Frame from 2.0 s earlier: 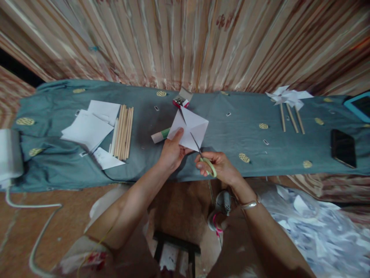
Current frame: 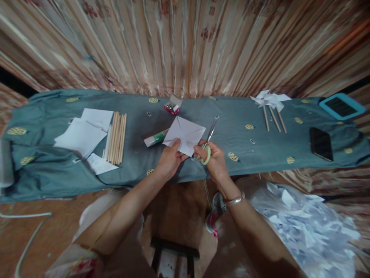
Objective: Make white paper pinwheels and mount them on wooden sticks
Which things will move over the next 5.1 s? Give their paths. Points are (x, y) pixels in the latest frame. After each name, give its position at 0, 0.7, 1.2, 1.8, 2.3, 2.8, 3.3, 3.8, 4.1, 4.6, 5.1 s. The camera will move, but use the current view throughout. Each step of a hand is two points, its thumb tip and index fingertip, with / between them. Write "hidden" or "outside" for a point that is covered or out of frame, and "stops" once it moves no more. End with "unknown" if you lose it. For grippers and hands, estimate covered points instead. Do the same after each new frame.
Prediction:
white paper square with diagonal slits: (184, 136) (179, 131) (179, 131) (179, 131) (181, 133) (180, 132) (180, 133) (180, 134) (180, 134) (173, 132) (193, 149)
scissors with light green handles: (207, 144) (193, 161) (193, 161) (192, 161) (193, 160) (192, 159) (191, 159) (191, 159) (190, 160) (208, 163) (223, 144)
left hand: (182, 139)/(185, 137) (175, 133)/(183, 132) (175, 135)/(183, 132) (174, 135)/(181, 131) (177, 137)/(183, 132) (176, 137)/(183, 134) (177, 139)/(184, 135) (177, 139)/(185, 136) (176, 139)/(184, 136) (171, 136)/(177, 132) (196, 157)/(204, 159)
right hand: (194, 146)/(198, 146) (186, 168)/(188, 171) (185, 168)/(188, 171) (183, 172)/(188, 171) (184, 170)/(188, 170) (182, 171)/(187, 169) (181, 169)/(187, 169) (182, 169)/(187, 168) (181, 169)/(188, 169) (200, 173)/(204, 165) (222, 151)/(230, 145)

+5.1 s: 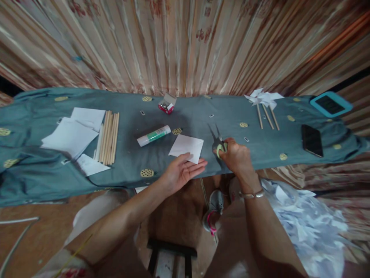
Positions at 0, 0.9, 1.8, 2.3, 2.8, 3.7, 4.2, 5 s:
green and white glue stick: (154, 136) (157, 135) (193, 146) (207, 138) (203, 137) (196, 136) (194, 136) (193, 139)
white glue stick cap: (142, 141) hidden (171, 151) (165, 147) (160, 144) stops
left hand: (190, 156)/(199, 157) (162, 143)/(159, 128) (183, 151)/(183, 151) (169, 144)/(172, 134) (188, 173)/(192, 158) (191, 173)/(193, 158) (191, 173)/(194, 157) (191, 174)/(191, 160)
right hand: (217, 149)/(224, 143) (198, 147)/(193, 141) (197, 135)/(192, 140) (203, 137)/(202, 138) (191, 142)/(196, 143) (184, 143)/(192, 142) (184, 144)/(190, 141) (182, 148)/(189, 145)

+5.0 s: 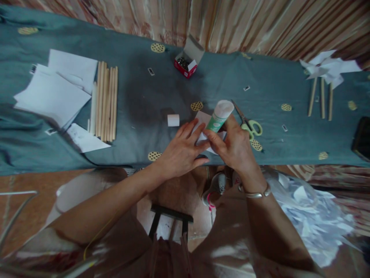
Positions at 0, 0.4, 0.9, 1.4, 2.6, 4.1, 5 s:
green and white glue stick: (218, 119) (221, 121) (224, 123) (228, 123) (226, 114) (224, 120) (222, 115)
right hand: (205, 131)/(213, 127) (208, 133)/(214, 129) (211, 135)/(218, 130) (213, 135)/(220, 130) (211, 125)/(217, 122) (210, 134)/(216, 129) (207, 128)/(213, 121)

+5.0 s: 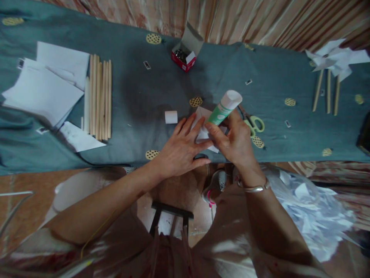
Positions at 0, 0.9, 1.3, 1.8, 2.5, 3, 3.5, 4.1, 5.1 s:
green and white glue stick: (222, 110) (228, 113) (226, 115) (222, 110) (226, 109) (225, 115) (266, 113) (242, 124) (216, 127)
white glue stick cap: (171, 117) (171, 117) (171, 117) (171, 117) (171, 117) (171, 117) (171, 117) (175, 119) (186, 126)
left hand: (209, 162)/(213, 143) (209, 162)/(213, 143) (208, 162)/(213, 143) (208, 161)/(213, 143) (207, 160)/(213, 142) (207, 160)/(212, 142) (207, 158)/(214, 139) (175, 124)/(177, 114) (187, 133)/(188, 119)
right hand: (206, 125)/(213, 118) (211, 127)/(219, 121) (210, 129)/(218, 126) (206, 124)/(213, 121) (211, 121)/(218, 116) (211, 127)/(219, 125) (270, 108)/(260, 111) (247, 125)/(243, 125) (226, 129)/(226, 125)

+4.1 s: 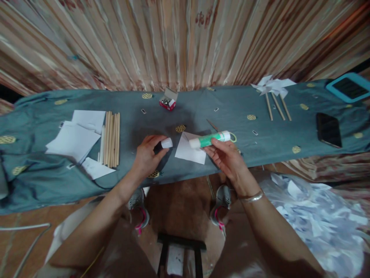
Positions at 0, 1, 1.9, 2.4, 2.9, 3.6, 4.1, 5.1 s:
green and white glue stick: (210, 140) (195, 144) (178, 141) (162, 136) stops
white glue stick cap: (166, 144) (174, 147) (162, 147) (149, 141) stops
left hand: (167, 147)/(168, 140) (176, 152)/(175, 142) (173, 148)/(171, 140) (188, 165)/(189, 157) (191, 163)/(191, 163) (191, 165)/(193, 162) (191, 166)/(195, 165) (191, 166)/(196, 164)
right hand: (211, 140)/(212, 140) (199, 145)/(201, 142) (196, 141)/(195, 139) (204, 154)/(196, 149) (206, 162)/(198, 152) (198, 159)/(196, 161) (198, 159)/(196, 161) (198, 159)/(192, 156)

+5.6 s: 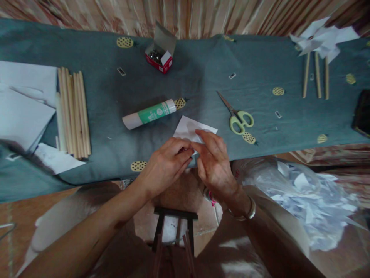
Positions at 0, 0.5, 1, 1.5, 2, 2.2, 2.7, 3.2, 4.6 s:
white paper square with diagonal slits: (193, 134) (189, 137) (184, 136) (189, 140) (190, 142) (188, 141) (188, 140) (189, 139) (190, 135)
left hand: (190, 158)/(194, 157) (177, 147)/(181, 145) (187, 160)/(189, 152) (186, 162)/(186, 159) (186, 164)/(187, 161) (186, 165)/(189, 158) (187, 166)/(190, 162) (187, 166)/(190, 163) (188, 163)/(188, 163)
right hand: (197, 155)/(186, 146) (213, 147)/(204, 132) (201, 156)/(195, 145) (202, 159)/(196, 153) (197, 153)/(195, 154) (196, 152)/(195, 156) (195, 153)/(192, 152) (195, 153)/(192, 151) (189, 157)/(179, 151)

